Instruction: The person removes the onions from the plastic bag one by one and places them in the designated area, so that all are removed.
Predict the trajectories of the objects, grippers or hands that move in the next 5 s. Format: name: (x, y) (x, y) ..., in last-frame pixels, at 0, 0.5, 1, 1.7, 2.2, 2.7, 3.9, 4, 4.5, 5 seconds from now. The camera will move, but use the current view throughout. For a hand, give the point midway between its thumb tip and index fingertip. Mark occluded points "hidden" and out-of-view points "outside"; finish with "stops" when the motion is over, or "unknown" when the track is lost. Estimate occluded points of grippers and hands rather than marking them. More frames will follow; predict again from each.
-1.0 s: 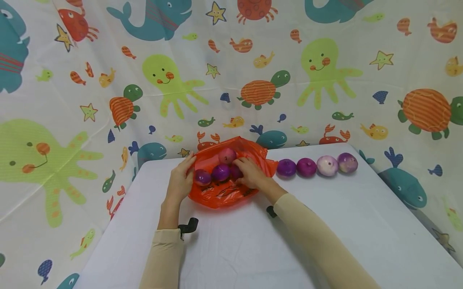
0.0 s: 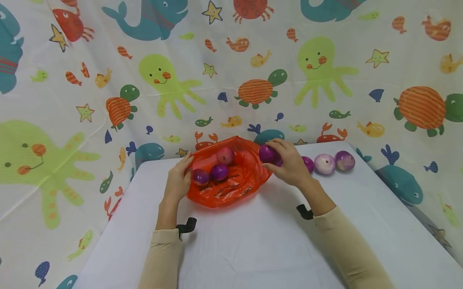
magenta onion: (268, 153) (324, 158) (352, 176) stops
bright purple onion: (219, 173) (219, 173) (219, 173) (219, 173) (217, 172) (220, 178) (273, 153) (276, 154) (295, 154) (316, 159)
right hand: (260, 155) (316, 159) (347, 176) (287, 147) (213, 171) (213, 179) (267, 155) (270, 156) (289, 155) (309, 160)

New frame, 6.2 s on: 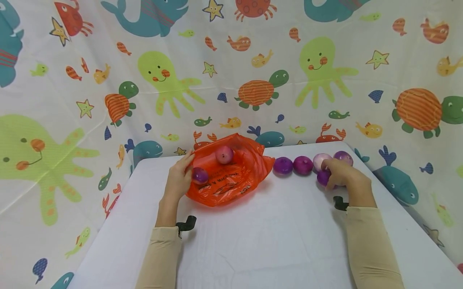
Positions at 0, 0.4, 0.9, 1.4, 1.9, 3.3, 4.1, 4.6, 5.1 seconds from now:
purple onion with pale patch: (200, 176) (200, 176) (200, 176) (200, 176) (200, 176) (201, 178) (209, 175) (223, 167) (252, 163)
right hand: (321, 181) (320, 179) (297, 154) (267, 151) (232, 166) (193, 182) (199, 179) (213, 171) (241, 167)

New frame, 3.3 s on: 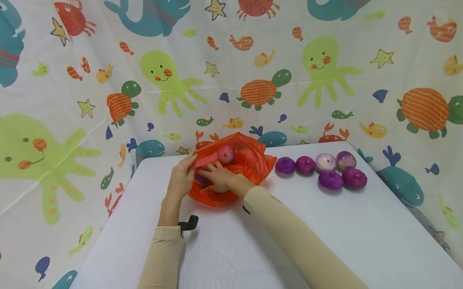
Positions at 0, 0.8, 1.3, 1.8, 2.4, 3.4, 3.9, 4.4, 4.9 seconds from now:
purple onion with pale patch: (203, 177) (211, 175) (225, 167) (254, 164) (286, 155) (304, 169) (304, 174) stops
right hand: (195, 182) (201, 179) (215, 171) (243, 167) (276, 157) (296, 173) (296, 178) (296, 178) (261, 154)

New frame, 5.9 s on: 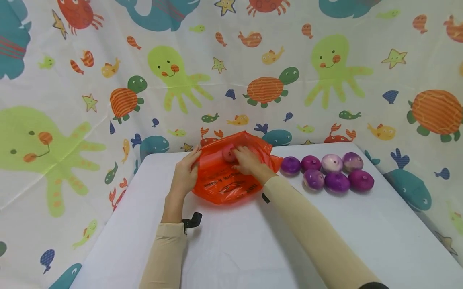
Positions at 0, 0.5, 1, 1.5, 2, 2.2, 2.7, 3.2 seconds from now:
pale pinkish-white onion: (229, 153) (226, 158) (225, 166) (226, 158) (255, 154) (268, 155) (298, 152) (293, 171)
right hand: (227, 159) (225, 161) (217, 167) (218, 161) (248, 155) (260, 156) (291, 151) (287, 172)

